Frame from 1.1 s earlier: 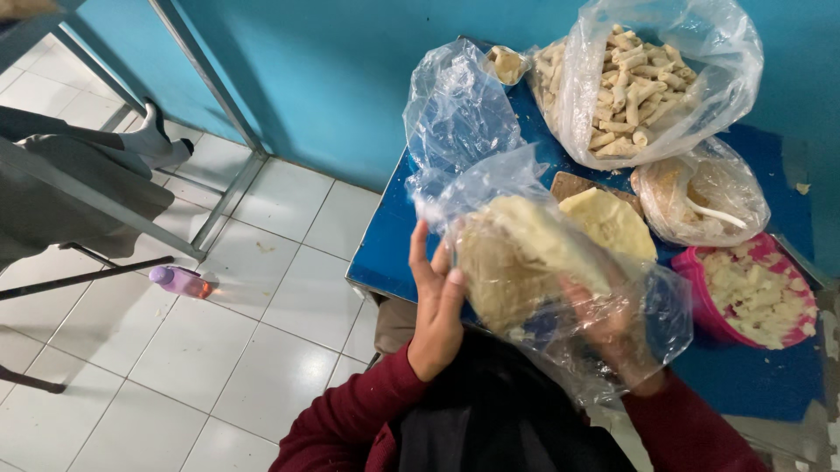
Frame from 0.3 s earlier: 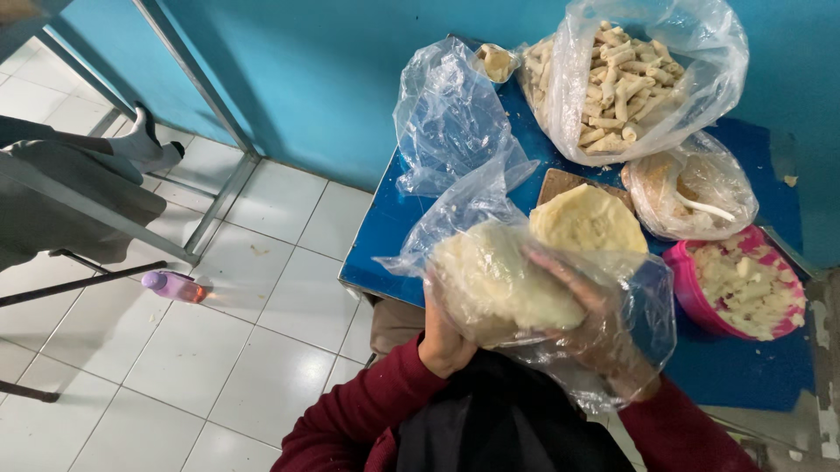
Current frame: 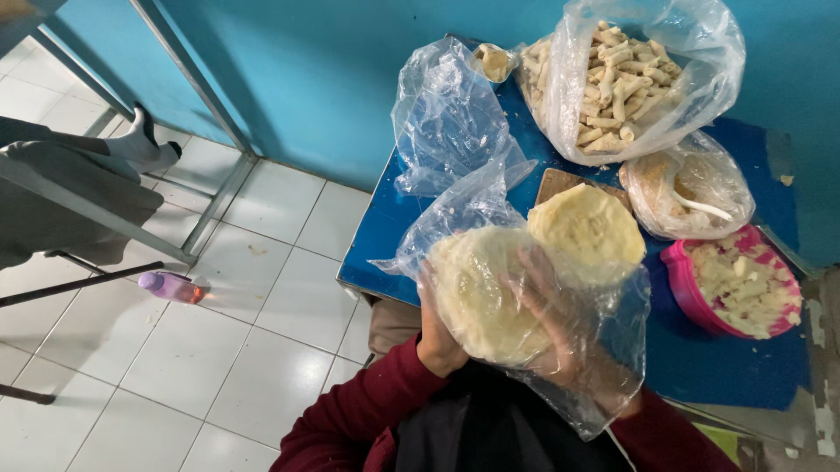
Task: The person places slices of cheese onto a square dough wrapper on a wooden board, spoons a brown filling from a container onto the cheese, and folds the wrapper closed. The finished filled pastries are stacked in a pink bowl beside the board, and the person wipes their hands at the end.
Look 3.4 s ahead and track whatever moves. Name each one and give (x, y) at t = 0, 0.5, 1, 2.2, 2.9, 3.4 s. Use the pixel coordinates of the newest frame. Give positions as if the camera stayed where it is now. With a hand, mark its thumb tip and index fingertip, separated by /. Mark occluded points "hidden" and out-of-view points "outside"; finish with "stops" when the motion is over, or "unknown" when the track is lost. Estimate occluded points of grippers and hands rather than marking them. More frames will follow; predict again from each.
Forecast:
clear plastic bag of dough wrappers: (505, 295) (473, 286) (642, 330) (767, 149) stops
loose stack of round dough wrappers: (585, 233) (585, 233) (585, 233) (585, 233) (592, 217) (607, 194)
empty clear plastic bag: (449, 115) (449, 115) (449, 115) (470, 179) stops
left hand: (422, 264)/(470, 238) (397, 231)/(451, 222) (525, 452)/(578, 323) (493, 260)/(474, 252) (540, 179)/(533, 179) (563, 205)/(580, 185)
right hand: (509, 360)/(505, 272) (460, 361)/(464, 296) (600, 364)/(635, 292) (757, 190)/(754, 153) (564, 253)/(570, 248) (649, 184)/(634, 180)

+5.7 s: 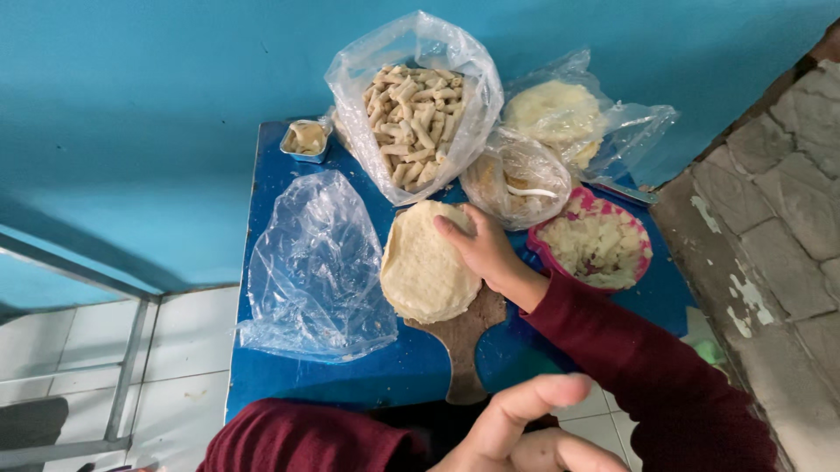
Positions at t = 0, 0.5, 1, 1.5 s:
right hand: (438, 220)/(440, 214) (437, 219)/(437, 215) (440, 222)/(441, 214) (469, 235)/(452, 211)

